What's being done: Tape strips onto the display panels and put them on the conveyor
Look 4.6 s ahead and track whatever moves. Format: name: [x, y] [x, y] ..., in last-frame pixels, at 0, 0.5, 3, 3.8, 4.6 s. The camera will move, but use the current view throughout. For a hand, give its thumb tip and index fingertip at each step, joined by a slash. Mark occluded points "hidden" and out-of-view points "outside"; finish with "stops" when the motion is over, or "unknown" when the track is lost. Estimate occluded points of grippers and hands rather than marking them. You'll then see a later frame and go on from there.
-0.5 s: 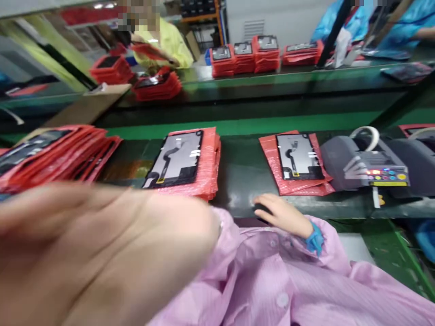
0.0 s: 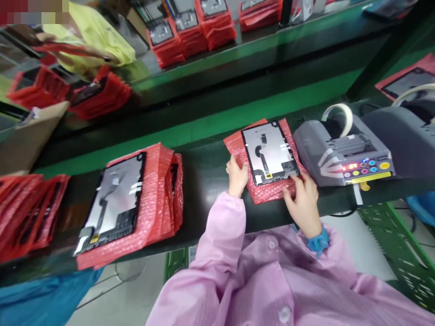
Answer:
small stack of display panels on red bubble wrap: [268, 154] [269, 154] [209, 172] [225, 168] [222, 170]
right hand: [286, 189]/[289, 175] [287, 192]/[289, 179] [224, 175]/[233, 171] [242, 162]/[241, 160] [234, 156]/[239, 154]

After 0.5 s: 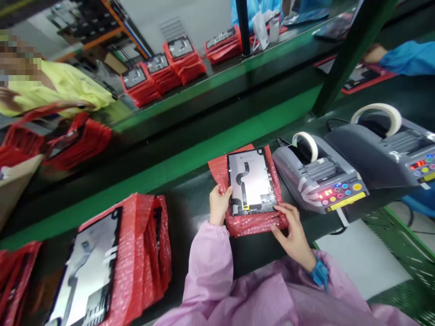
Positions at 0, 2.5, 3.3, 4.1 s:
small stack of display panels on red bubble wrap: [251, 182] [190, 215] [208, 207] [206, 208]
right hand: [275, 220]/[276, 204] [207, 217]/[216, 207] [224, 196]/[224, 192] [216, 191]/[222, 185]

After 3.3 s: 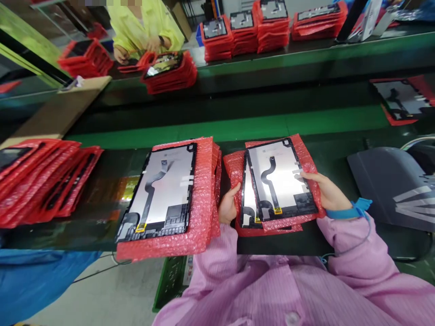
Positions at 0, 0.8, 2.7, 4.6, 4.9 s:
small stack of display panels on red bubble wrap: [279, 179] [274, 180] [169, 183] [155, 185] [155, 185]
display panel on red bubble wrap: [401, 98] [401, 98] [401, 98] hidden [322, 118]
left hand: [242, 182]/[251, 182] [248, 172]/[255, 175] [134, 164]/[143, 165] unknown
right hand: [298, 176]/[294, 173] [291, 168]/[290, 166] [196, 166]/[209, 154] [314, 187]/[308, 186] [321, 198]/[314, 199]

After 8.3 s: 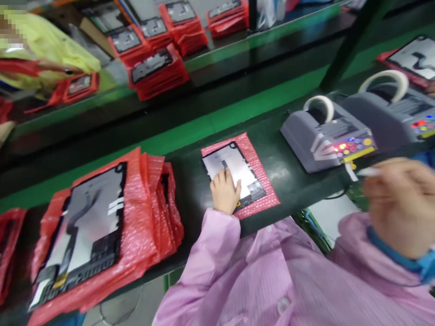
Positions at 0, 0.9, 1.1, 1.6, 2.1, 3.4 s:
display panel on red bubble wrap: [233, 177] [230, 174] [230, 174] [233, 175] [234, 176] [209, 184]
left hand: [238, 180]/[228, 169] [238, 177]/[227, 166] [239, 177]/[227, 167] [223, 189]/[213, 179] [215, 194]/[209, 176] [193, 202]/[190, 188]
right hand: [361, 161]/[357, 168] [224, 162]/[226, 166] [225, 158]/[230, 159] [258, 165]/[259, 161] [253, 170]/[252, 165] [220, 188]/[219, 179]

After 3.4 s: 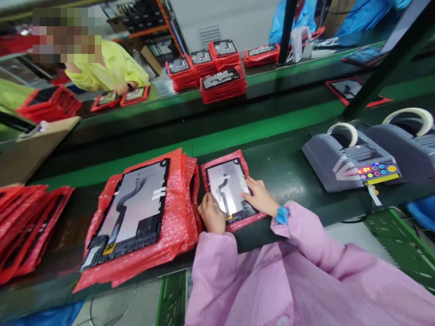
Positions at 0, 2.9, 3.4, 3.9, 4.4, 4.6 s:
display panel on red bubble wrap: [230, 189] [219, 190] stops
display panel on red bubble wrap: [350, 90] [278, 180] [271, 177] stops
left hand: [214, 203]/[213, 190] [263, 195]/[262, 184] [264, 195]/[267, 191] [264, 186]/[264, 188] [262, 185]/[259, 179] [266, 193]/[263, 185]
right hand: [242, 194]/[241, 186] [369, 213]/[363, 219] [256, 175]/[260, 171] [257, 180]/[262, 175] [258, 174]/[263, 174] [259, 172]/[263, 172]

